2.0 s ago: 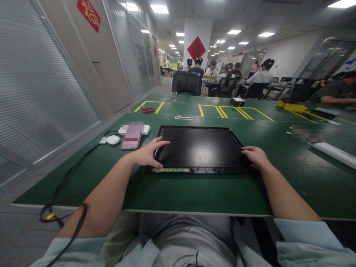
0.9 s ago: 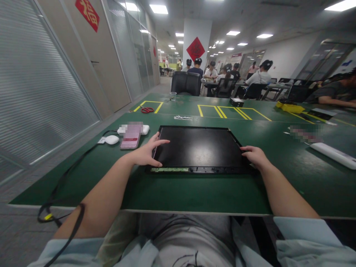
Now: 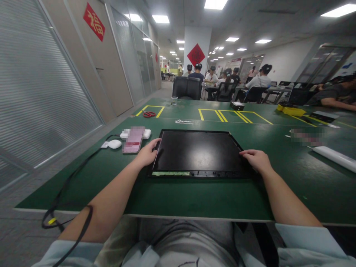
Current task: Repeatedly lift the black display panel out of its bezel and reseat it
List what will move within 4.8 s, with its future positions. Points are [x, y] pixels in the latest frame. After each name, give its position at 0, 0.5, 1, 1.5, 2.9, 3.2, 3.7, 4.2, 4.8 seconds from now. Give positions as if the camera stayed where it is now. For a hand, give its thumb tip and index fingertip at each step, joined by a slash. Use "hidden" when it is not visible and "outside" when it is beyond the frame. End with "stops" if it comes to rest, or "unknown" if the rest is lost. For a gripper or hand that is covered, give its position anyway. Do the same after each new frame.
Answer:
left hand: [158, 151]/[161, 139] [157, 144]/[154, 134] [161, 145]/[157, 142] [159, 147]/[158, 145] [159, 147]/[159, 143] [159, 147]/[159, 142] [157, 143]/[155, 139] [160, 142]/[157, 137] [160, 140]/[163, 136]
right hand: [244, 155]/[240, 155] [242, 155]/[239, 157] [240, 151]/[236, 147] [243, 157]/[242, 152] unknown

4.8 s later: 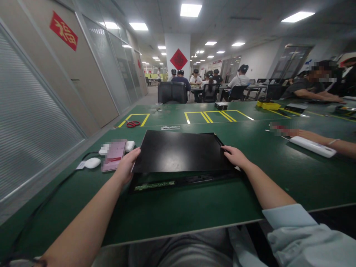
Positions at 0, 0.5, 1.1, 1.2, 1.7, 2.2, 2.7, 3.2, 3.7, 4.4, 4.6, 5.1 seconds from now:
black display panel: [182, 151] [184, 145] [194, 140] [201, 134] [250, 132] [249, 136] [249, 135] [219, 133] [192, 147] [181, 154] [182, 156] [185, 157]
left hand: [144, 152]/[147, 147] [145, 154]/[146, 141] [140, 148]/[147, 148] [142, 150]/[147, 149] [150, 164]/[151, 158] [150, 165]/[151, 159] [150, 165]/[151, 159] [143, 152]/[143, 149] [140, 151]/[137, 147] [140, 154]/[133, 148] [143, 155]/[135, 149] [145, 157]/[142, 151]
right hand: [224, 153]/[219, 148] [225, 148]/[222, 146] [238, 140]/[230, 136] [241, 139]/[236, 133] [252, 140]/[265, 139] [251, 147]/[261, 147] [248, 144]/[257, 143] [245, 141]/[247, 138] [229, 146]/[230, 144] [222, 154]/[224, 148] [225, 154]/[225, 146] [227, 154]/[228, 148]

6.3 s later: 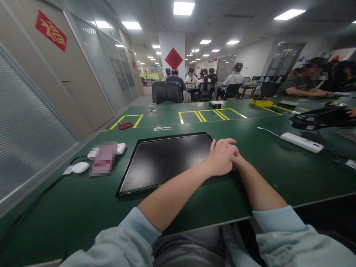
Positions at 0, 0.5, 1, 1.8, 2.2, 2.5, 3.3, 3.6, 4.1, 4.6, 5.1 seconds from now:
black display panel: [174, 159] [174, 159] [174, 159] [178, 158] [179, 154] [181, 151] [173, 135] [174, 144] [176, 151] stops
left hand: [225, 162]/[237, 160] [222, 165]/[240, 162] [218, 165]/[227, 164] [135, 163]/[136, 160] [135, 164]/[137, 160] [136, 162]/[137, 157] [129, 151]/[122, 144] [134, 153]/[129, 147] [139, 160]/[135, 152] [140, 160]/[134, 153] [141, 161]/[135, 150]

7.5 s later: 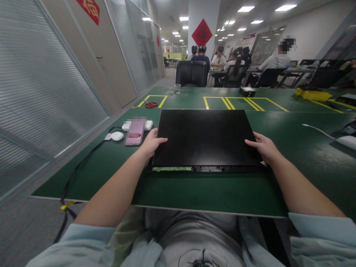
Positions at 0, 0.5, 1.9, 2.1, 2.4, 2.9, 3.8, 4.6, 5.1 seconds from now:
black display panel: [204, 137] [204, 137] [205, 137] [205, 138] [205, 140] [205, 143] [203, 143] stops

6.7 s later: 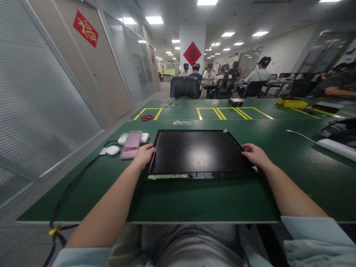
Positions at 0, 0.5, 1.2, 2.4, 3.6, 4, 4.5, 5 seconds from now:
black display panel: [196, 151] [196, 150] [195, 148] [195, 148] [210, 142] [242, 129] [273, 133] [265, 134]
left hand: [156, 149]/[159, 146] [156, 148]/[155, 142] [160, 143]/[155, 142] [165, 147]/[160, 146] [158, 140]/[160, 142] [161, 149]/[161, 145] [162, 153]/[163, 149] [163, 155]/[164, 153]
right hand: [242, 152]/[240, 148] [243, 153]/[240, 148] [243, 153]/[240, 148] [243, 153]/[240, 147] [252, 139]/[250, 141] [271, 138]/[273, 135] [279, 140]/[284, 140] [272, 142]/[279, 142]

